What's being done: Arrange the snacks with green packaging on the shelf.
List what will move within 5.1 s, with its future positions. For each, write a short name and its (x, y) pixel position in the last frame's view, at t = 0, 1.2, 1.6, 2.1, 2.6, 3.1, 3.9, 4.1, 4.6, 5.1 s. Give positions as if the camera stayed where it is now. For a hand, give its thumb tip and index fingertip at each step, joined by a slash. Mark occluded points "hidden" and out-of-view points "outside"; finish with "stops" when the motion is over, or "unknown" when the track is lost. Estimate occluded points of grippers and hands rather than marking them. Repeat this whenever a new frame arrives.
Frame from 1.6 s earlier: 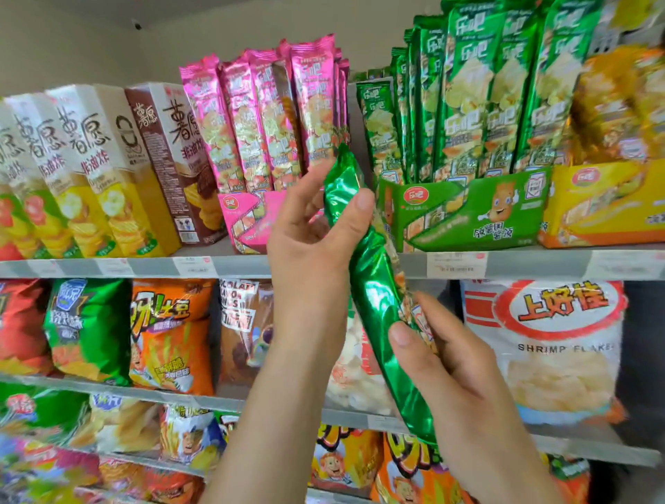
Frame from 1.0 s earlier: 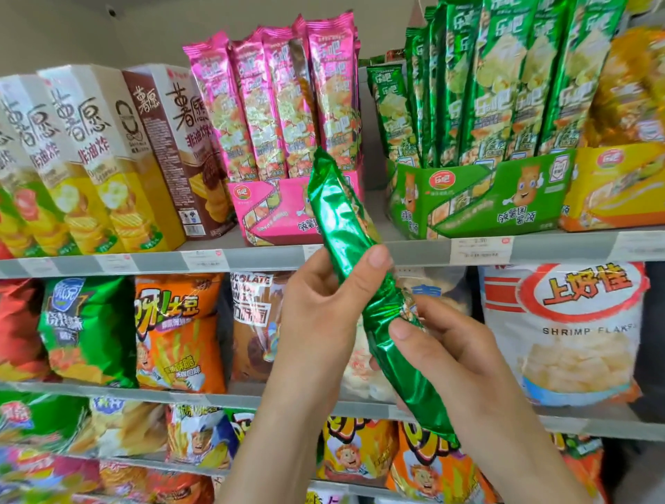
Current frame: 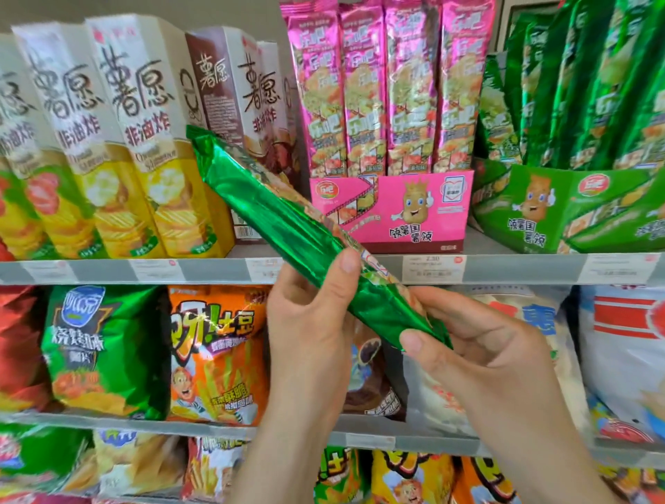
green foil snack pack: (314, 241) (315, 246) (286, 240) (298, 263) (347, 247) (405, 184) outside (602, 67) (614, 90) (623, 81)
green foil snack pack: (497, 119) (497, 119) (497, 119) (497, 119) (497, 119) (497, 119) (497, 119) (497, 119) (497, 119) (502, 104)
left hand: (367, 253)/(357, 247) (361, 280)/(369, 252) (374, 288)/(361, 273) (359, 284)/(349, 270) (322, 236)/(326, 212) (375, 134)/(365, 77) outside outside (633, 41)/(617, 0) (501, 32)/(487, 31)
right hand: (397, 345)/(404, 294) (386, 346)/(396, 295) (382, 354)/(389, 281) (388, 377)/(404, 311) (407, 356)/(434, 283) (446, 332)/(486, 269) outside outside outside outside

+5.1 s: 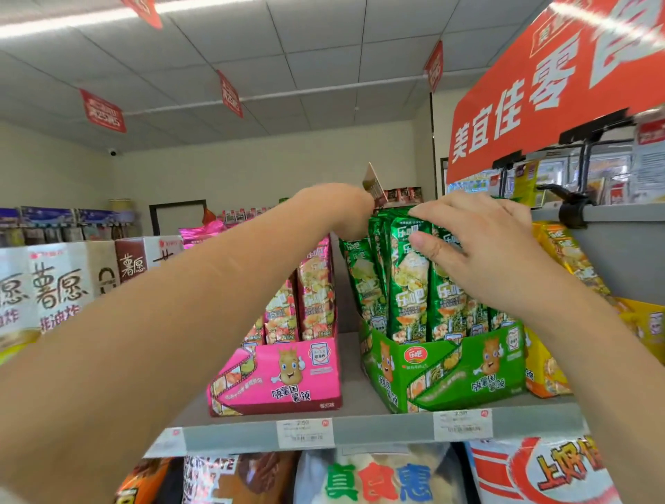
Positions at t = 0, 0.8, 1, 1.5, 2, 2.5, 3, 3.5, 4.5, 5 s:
green foil snack pack: (365, 275) (348, 186) (286, 237) (285, 388) (260, 415) (252, 418) (237, 402) (237, 391) (235, 367) (269, 337)
left hand: (358, 227)/(353, 223) (332, 101)/(327, 76) (219, 111)/(225, 129) (202, 281)/(222, 307) (166, 310)/(201, 314) (174, 337)/(195, 348) (167, 356)/(167, 322) (205, 397)/(222, 395) (225, 421)/(242, 402) (227, 477)/(262, 414)
right hand: (415, 228)/(402, 207) (414, 239)/(404, 199) (413, 279)/(401, 227) (273, 474)/(274, 403) (234, 494)/(228, 450) (224, 489)/(222, 452) outside/(225, 449) outside/(223, 460) outside/(237, 467) outside/(253, 486)

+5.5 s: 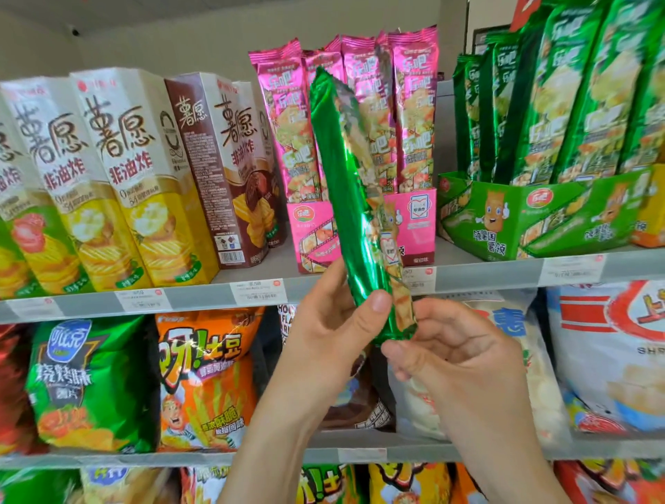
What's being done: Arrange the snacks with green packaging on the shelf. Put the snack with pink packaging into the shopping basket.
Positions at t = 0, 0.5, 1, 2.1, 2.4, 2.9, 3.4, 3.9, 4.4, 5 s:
green foil snack pack: (361, 206) (335, 230) (346, 202) (485, 56) (475, 66) (455, 135) (450, 120) (445, 104) stops
green cardboard display box of snacks: (545, 215) (545, 215) (545, 215) (518, 228) (516, 231) (534, 222) (516, 229) (510, 226) (531, 218) (531, 218)
pink foil snack pack: (416, 112) (416, 112) (416, 112) (416, 112) (416, 112) (416, 112) (419, 113) (423, 114) (426, 115) (416, 28)
left hand: (400, 293)/(393, 255) (360, 264)/(352, 238) (355, 178)/(305, 134) outside outside (466, 42)/(500, 41) (530, 113)/(511, 0) (468, 86)/(463, 17) (443, 102)/(407, 51) outside
right hand: (376, 360)/(393, 316) (406, 340)/(424, 326) (481, 308)/(491, 285) (543, 234)/(522, 193) (526, 229)/(517, 196) (494, 221)/(489, 199) (543, 195)/(551, 177) (543, 198)/(547, 178) (467, 212)/(458, 188) (435, 209)/(429, 200)

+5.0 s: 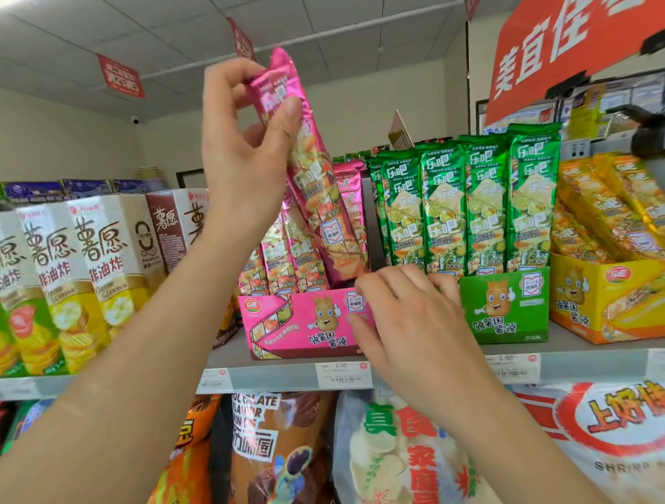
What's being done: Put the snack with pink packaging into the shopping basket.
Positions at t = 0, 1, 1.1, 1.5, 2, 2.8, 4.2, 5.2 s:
pink foil snack pack: (312, 171) (328, 303) (320, 317) (309, 356) (297, 359) (297, 372) (446, 294) (442, 199)
left hand: (292, 99)/(266, 82) (244, 203)/(249, 226) (236, 217)/(238, 247) (274, 283)/(270, 260) (272, 308)/(284, 271) (292, 323)/(288, 298) (395, 237)/(401, 212) (319, 226)/(325, 134)
right hand: (353, 311)/(360, 296) (370, 364)/(354, 331) (371, 395)/(354, 348) (322, 465)/(346, 371) (298, 452)/(321, 369) (290, 471)/(317, 395) (441, 279)/(474, 186) (412, 187)/(455, 108)

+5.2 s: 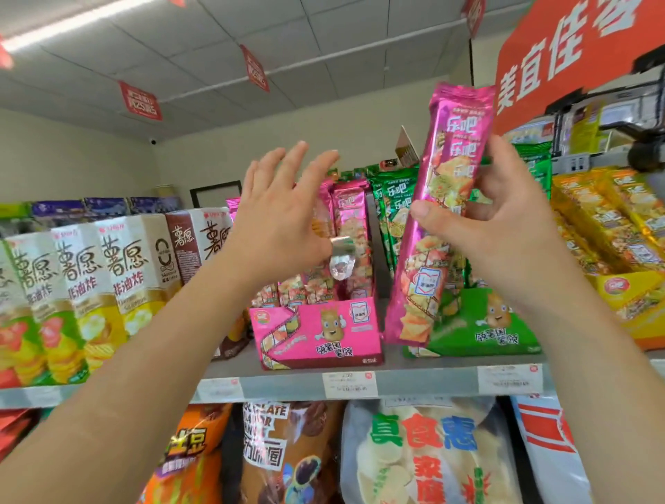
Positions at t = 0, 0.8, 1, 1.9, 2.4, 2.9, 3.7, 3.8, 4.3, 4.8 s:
pink foil snack pack: (439, 216) (350, 242) (354, 247) (353, 246) stops
torn pink foil snack pack: (320, 260) (307, 261) (307, 261) (294, 230) (248, 249) (250, 326) outside outside outside outside
left hand: (326, 242)/(331, 156) (327, 226)/(321, 217) (321, 225)/(322, 217) (304, 168)/(299, 181) (191, 191)/(192, 210) (190, 250)/(202, 273) outside outside outside outside
right hand: (410, 206)/(448, 133) (324, 251)/(339, 158) (326, 270)/(342, 176) (332, 248)/(336, 178) (276, 246)/(282, 240) (279, 377)/(284, 342) unknown

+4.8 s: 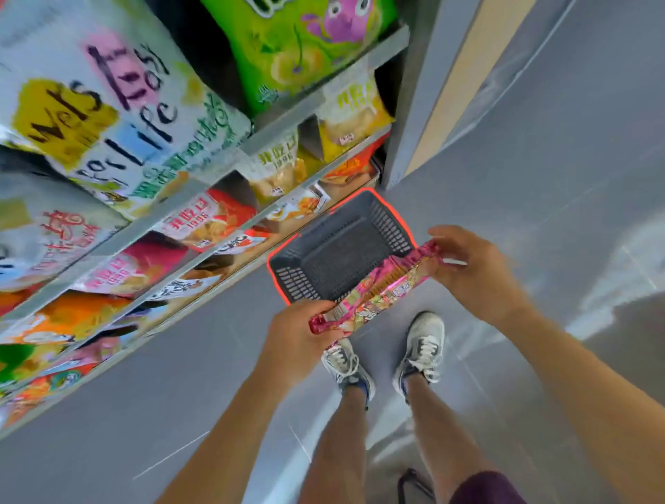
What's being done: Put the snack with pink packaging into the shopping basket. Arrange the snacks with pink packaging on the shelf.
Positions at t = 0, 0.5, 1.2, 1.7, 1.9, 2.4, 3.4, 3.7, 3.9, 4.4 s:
torn pink foil snack pack: (376, 290) (346, 255) (341, 249) (341, 249) (341, 249) (341, 249) hidden hidden hidden hidden
left hand: (350, 332)/(348, 307) (332, 277)/(329, 276) (317, 266)/(314, 260) (199, 299)/(216, 288) unknown
right hand: (425, 267)/(423, 237) (406, 245)/(408, 227) (404, 246)/(406, 223) (391, 212)/(371, 202) unknown

